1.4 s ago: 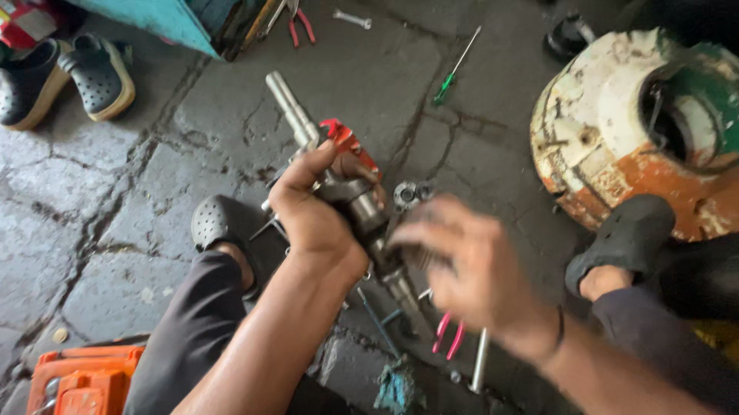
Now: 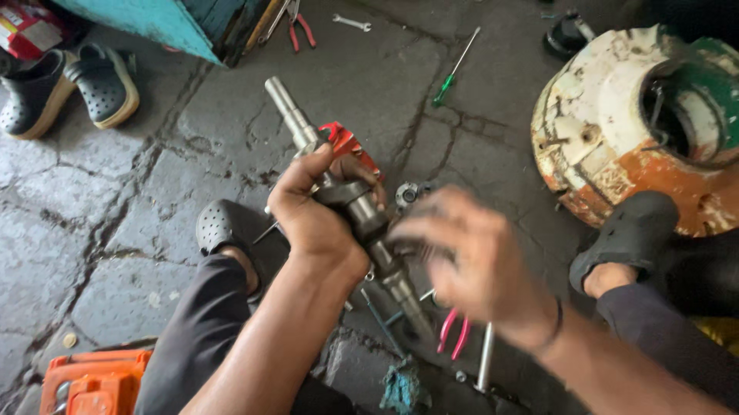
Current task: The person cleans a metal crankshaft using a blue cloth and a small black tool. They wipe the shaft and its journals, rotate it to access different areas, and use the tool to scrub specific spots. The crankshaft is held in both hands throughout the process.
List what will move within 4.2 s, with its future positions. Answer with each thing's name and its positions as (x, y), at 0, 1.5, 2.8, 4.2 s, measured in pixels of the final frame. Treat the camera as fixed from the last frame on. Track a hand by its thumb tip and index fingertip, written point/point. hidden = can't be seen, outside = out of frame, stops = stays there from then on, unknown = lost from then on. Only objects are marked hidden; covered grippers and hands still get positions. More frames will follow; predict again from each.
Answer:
small black scrubbing tool: (416, 247) (418, 239) (401, 288) (406, 270)
right hand: (421, 245)/(385, 229) (412, 247)/(404, 235) (439, 263)/(407, 256) (425, 259)/(413, 246)

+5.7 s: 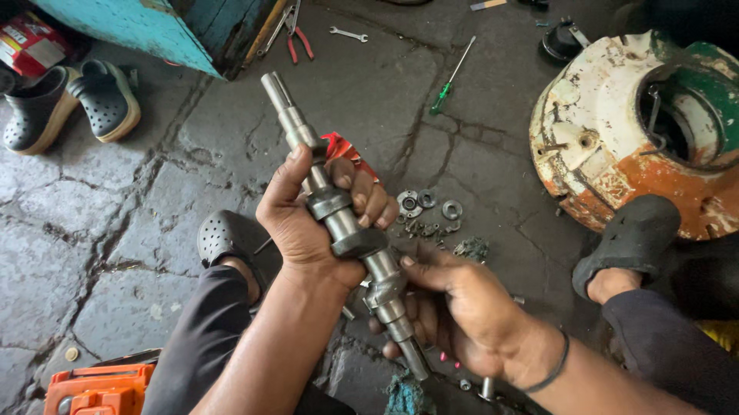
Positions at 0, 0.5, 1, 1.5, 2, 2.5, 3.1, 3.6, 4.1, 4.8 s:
metal crankshaft: (345, 226) (370, 215) (355, 212) (349, 206) (345, 206) (343, 208) (348, 220) stops
small black scrubbing tool: hidden (442, 232) (426, 237) (415, 230) (414, 224) (409, 229) (392, 279) (387, 279) hidden hidden
left hand: (294, 150)/(339, 188) (372, 164)/(375, 178) (350, 169)/(354, 188) (344, 177)/(343, 189) (341, 176)/(342, 189) (343, 179)/(339, 191) (340, 182)/(344, 190) (343, 180)/(345, 194) (347, 180)/(349, 192) (343, 177)/(346, 187)
right hand: (416, 261)/(391, 261) (437, 240)/(435, 238) (438, 251)/(422, 239) (439, 246)/(403, 238) (440, 242)/(405, 230) (432, 246)/(397, 233) (432, 253)/(392, 243) (426, 258)/(388, 243) (405, 248)/(373, 235) (434, 268)/(401, 255)

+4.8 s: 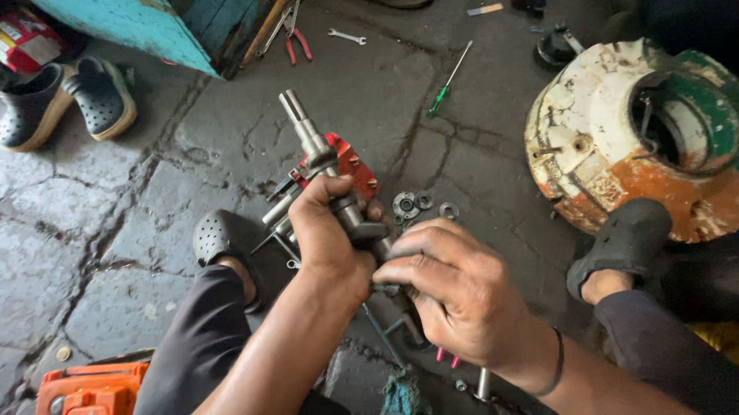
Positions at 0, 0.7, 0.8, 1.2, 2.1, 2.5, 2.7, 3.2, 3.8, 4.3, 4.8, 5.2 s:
small black scrubbing tool: hidden (411, 265) (422, 230) (419, 251) (421, 253) (423, 244) (419, 266) (418, 250) (409, 252) (430, 250) (413, 255) (399, 295)
left hand: (344, 178)/(347, 188) (332, 167)/(345, 192) (333, 164)/(342, 188) (341, 157)/(356, 178) (350, 160)/(353, 163) (351, 157)/(374, 173) (347, 156)/(383, 172) (350, 159)/(384, 174) (342, 150)/(388, 166) (333, 144)/(362, 187) (342, 151)/(359, 190) (337, 151)/(359, 183)
right hand: (433, 266)/(401, 252) (439, 255)/(413, 243) (426, 247)/(404, 234) (437, 252)/(418, 240) (427, 250)/(400, 234) (437, 266)/(410, 253) (430, 267)/(405, 254) (436, 272)/(400, 260) (393, 275)/(389, 264) (420, 256)/(420, 244) (424, 271)/(404, 251) (390, 284)/(381, 259)

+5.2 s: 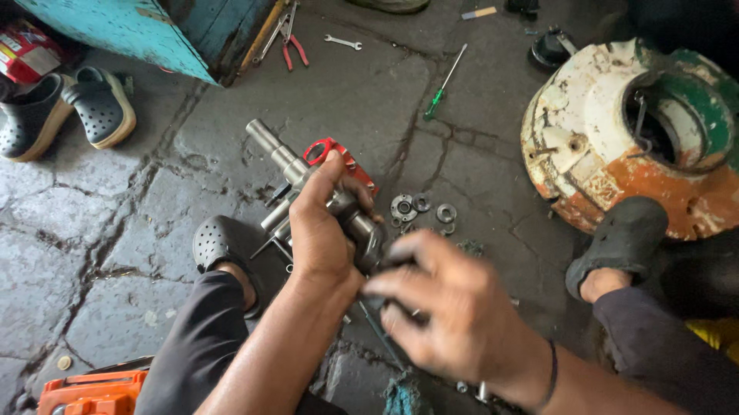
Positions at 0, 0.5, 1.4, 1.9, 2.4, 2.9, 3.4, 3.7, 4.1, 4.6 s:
metal crankshaft: (359, 227) (357, 223) (356, 228) (353, 227) (349, 227) (346, 232) (351, 237) (341, 233) (297, 219) (291, 224)
small black scrubbing tool: (393, 297) (393, 264) (387, 304) (399, 243) (391, 276) (389, 290) (420, 245) (435, 236) (413, 333) (419, 336)
blue cloth: (403, 395) (403, 395) (403, 395) (403, 395) (403, 395) (403, 395) (403, 395) (403, 395) (403, 395) outside
left hand: (329, 152)/(352, 185) (325, 152)/(347, 183) (323, 157)/(346, 192) (321, 151)/(345, 190) (324, 153)/(341, 184) (321, 155)/(344, 192) (332, 164)/(346, 180) (319, 161)/(337, 185) (283, 164)/(294, 179) (278, 168)/(286, 188)
right hand: (384, 286)/(375, 261) (382, 280)/(371, 256) (398, 287)/(393, 262) (409, 258)/(399, 242) (389, 257)/(371, 242) (409, 275)/(390, 263) (427, 249)/(412, 234) (434, 241)/(428, 224) (419, 328)/(416, 314) (413, 406)/(402, 395)

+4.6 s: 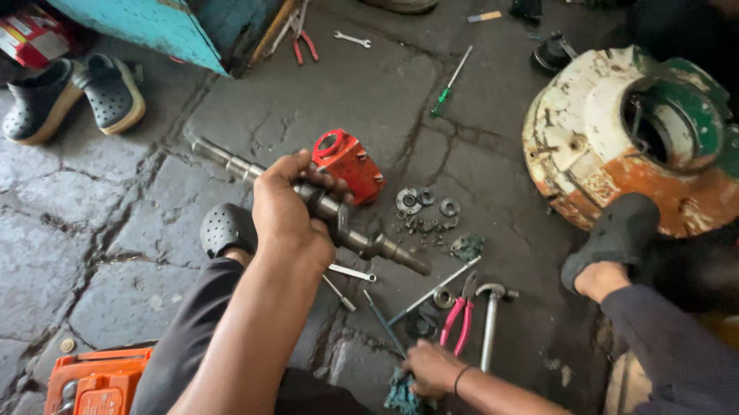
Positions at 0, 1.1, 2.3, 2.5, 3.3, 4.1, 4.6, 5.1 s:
metal crankshaft: (314, 204) (346, 205) (364, 211) (376, 217) (382, 224) (397, 205) (395, 238) (392, 232)
blue cloth: (403, 391) hidden (475, 217) (491, 229) (530, 215) (501, 194) (498, 226) (515, 213)
left hand: (304, 151)/(311, 170) (332, 153)/(339, 174) (341, 167)/(343, 182) (350, 172)/(357, 193) (355, 168)/(359, 198) (399, 156)/(421, 166) (371, 141)/(382, 183) (361, 156)/(373, 164)
right hand: (418, 393)/(407, 382) (430, 267)/(436, 215) (388, 271)/(405, 236) (398, 265)/(389, 220) (416, 243)/(397, 237) (411, 231)/(413, 191) (425, 267)/(397, 222) (404, 251)/(420, 196)

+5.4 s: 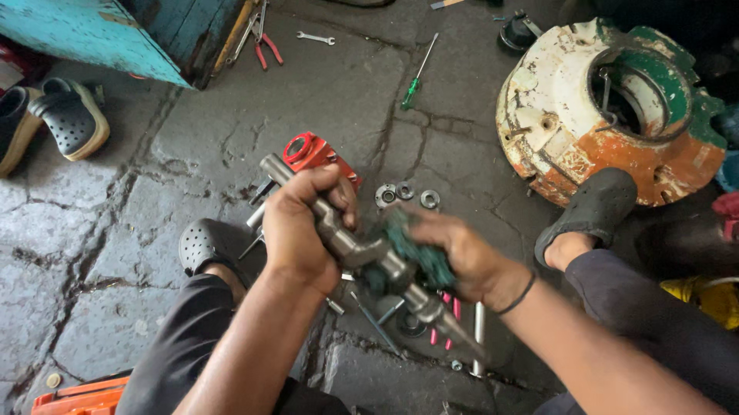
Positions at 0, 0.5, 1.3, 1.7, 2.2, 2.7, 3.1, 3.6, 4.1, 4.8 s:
metal crankshaft: (367, 254) (359, 241) (456, 194) (472, 202) (487, 212) (466, 216) (502, 215) (463, 216) (431, 192) (480, 195)
blue cloth: (412, 248) (369, 232) (465, 178) (467, 188) (496, 200) (535, 146) (589, 121) (664, 95) (477, 163) (510, 174)
left hand: (329, 170)/(331, 197) (326, 172)/(331, 190) (455, 272)/(425, 258) (458, 285)/(435, 275) (453, 342)/(441, 317) (437, 296)/(428, 278) (453, 332)/(449, 317) (419, 294)/(410, 267) (417, 268)/(402, 250) (441, 271)/(429, 247)
right hand: (408, 229)/(384, 212) (353, 260)/(363, 210) (458, 168)/(442, 164) (455, 183)/(449, 173) (514, 212)/(467, 182) (507, 121)/(504, 126) (574, 96)/(568, 107) outside/(661, 70) (514, 118)/(482, 146) (484, 159)/(479, 164)

